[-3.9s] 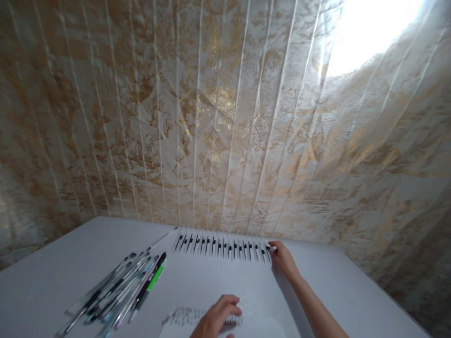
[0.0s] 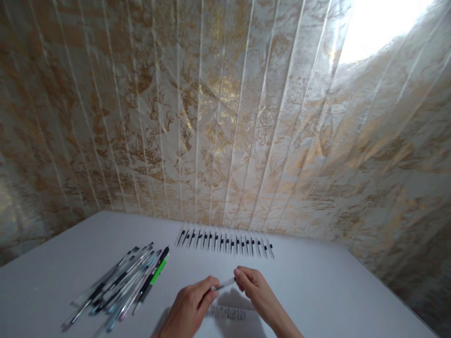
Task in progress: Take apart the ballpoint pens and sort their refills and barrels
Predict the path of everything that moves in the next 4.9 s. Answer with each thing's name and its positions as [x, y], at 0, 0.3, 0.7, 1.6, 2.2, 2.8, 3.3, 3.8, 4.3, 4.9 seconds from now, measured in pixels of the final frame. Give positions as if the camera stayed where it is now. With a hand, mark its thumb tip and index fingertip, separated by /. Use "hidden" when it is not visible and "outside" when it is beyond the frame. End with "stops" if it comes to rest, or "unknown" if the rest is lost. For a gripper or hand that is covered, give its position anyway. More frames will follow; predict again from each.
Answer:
clear ballpoint pen with dark refill: [223, 284] [223, 288] [219, 288] [222, 288] [223, 288] [215, 283] [220, 287] [221, 285] [214, 285] [207, 282]
clear pen cap with black band: [235, 279] [235, 282] [236, 282] [236, 282] [235, 283] [227, 282] hidden hidden hidden hidden
left hand: [215, 291]/[220, 295] [215, 289]/[211, 305] [211, 293]/[211, 296] [212, 292]/[214, 293] [212, 291]/[214, 299] [216, 287]/[220, 295] [222, 288]/[223, 306] [222, 289]/[223, 298] [216, 285]/[212, 304] [202, 285]/[208, 284]
right hand: [233, 268]/[243, 289] [231, 273]/[243, 290] [233, 269]/[245, 289] [235, 274]/[241, 288] [233, 276]/[240, 299] [222, 283]/[220, 279] [226, 278]/[226, 285] [237, 266]/[229, 271] [233, 269]/[217, 275] [233, 272]/[228, 275]

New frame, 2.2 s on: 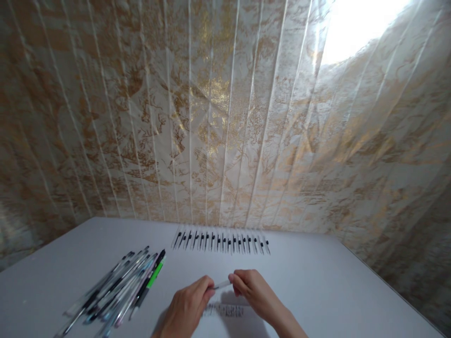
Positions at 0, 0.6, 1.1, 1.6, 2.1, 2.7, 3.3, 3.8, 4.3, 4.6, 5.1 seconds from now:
clear ballpoint pen with dark refill: [219, 285] [212, 281] [218, 284] [217, 282] [210, 282] [203, 280] [221, 262] [231, 277] [276, 254] [278, 246] [274, 246]
left hand: [209, 290]/[212, 298] [213, 286]/[218, 293] [219, 286]/[220, 303] [219, 287]/[220, 296] [213, 283]/[209, 302] [198, 284]/[205, 283] [196, 278]/[191, 295] [236, 285]/[233, 308] [235, 298]/[237, 301] [233, 304]/[238, 307] [230, 306]/[238, 308]
right hand: [230, 273]/[237, 295] [218, 280]/[217, 277] [223, 276]/[223, 282] [233, 263]/[226, 269] [229, 267]/[214, 274] [229, 269]/[224, 273] [253, 250]/[251, 257] [234, 258]/[235, 266] [265, 244]/[275, 251] [270, 238]/[272, 237] [267, 239]/[269, 237]

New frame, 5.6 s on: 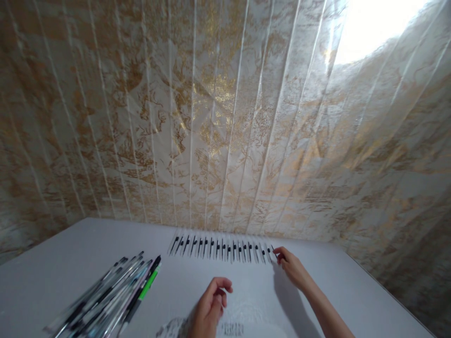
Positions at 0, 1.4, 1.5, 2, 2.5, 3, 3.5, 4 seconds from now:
left hand: [225, 292]/[231, 289] [231, 323]/[245, 315] [232, 323]/[245, 315] [233, 322]/[245, 316] [233, 324]/[245, 316] [232, 327]/[245, 317] stops
right hand: [282, 261]/[271, 255] [284, 252]/[276, 244] [284, 254]/[275, 244] [289, 260]/[281, 250] [278, 250]/[277, 252] [282, 259]/[277, 250] [281, 259]/[276, 248] [280, 264]/[275, 248]

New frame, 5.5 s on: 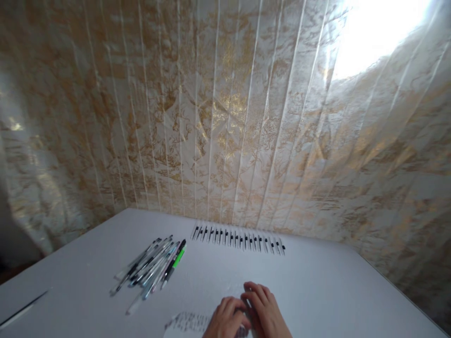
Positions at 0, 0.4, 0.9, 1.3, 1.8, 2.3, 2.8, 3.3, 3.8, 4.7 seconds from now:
clear ballpoint pen with dark refill: hidden hidden [219, 274] [229, 281] [229, 289] [231, 286] [231, 285] [231, 284] [227, 274] [232, 288]
clear pen cap with black band: hidden hidden [235, 269] [243, 276] [244, 284] [245, 282] [244, 281] [245, 279] hidden hidden
left hand: outside/[248, 331] [162, 252]/[167, 250] [203, 277]/[211, 279] [220, 284]/[223, 290] [217, 298]/[225, 289] [218, 288]/[224, 294] [217, 289]/[222, 295] [218, 286]/[219, 297] [213, 274]/[226, 273] [224, 292]/[223, 302]
right hand: [249, 305]/[241, 301] [249, 301]/[241, 299] [249, 267]/[250, 287] [242, 269]/[250, 286] [243, 271]/[251, 292] [243, 271]/[252, 292] [243, 271]/[250, 290] [244, 270]/[251, 287] [237, 280]/[236, 276] [248, 265]/[245, 273]

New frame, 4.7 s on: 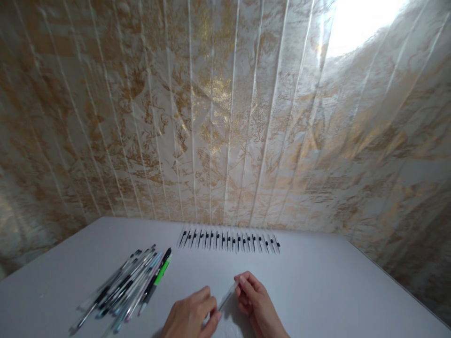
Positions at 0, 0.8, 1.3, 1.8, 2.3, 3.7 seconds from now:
clear ballpoint pen with dark refill: [223, 304] [174, 278] [171, 270] [172, 268] [166, 278] [166, 278]
left hand: [214, 310]/[213, 322] [171, 276]/[169, 270] [164, 270]/[167, 264] [166, 266]/[171, 256] [164, 254]/[171, 242] [165, 266]/[170, 243]

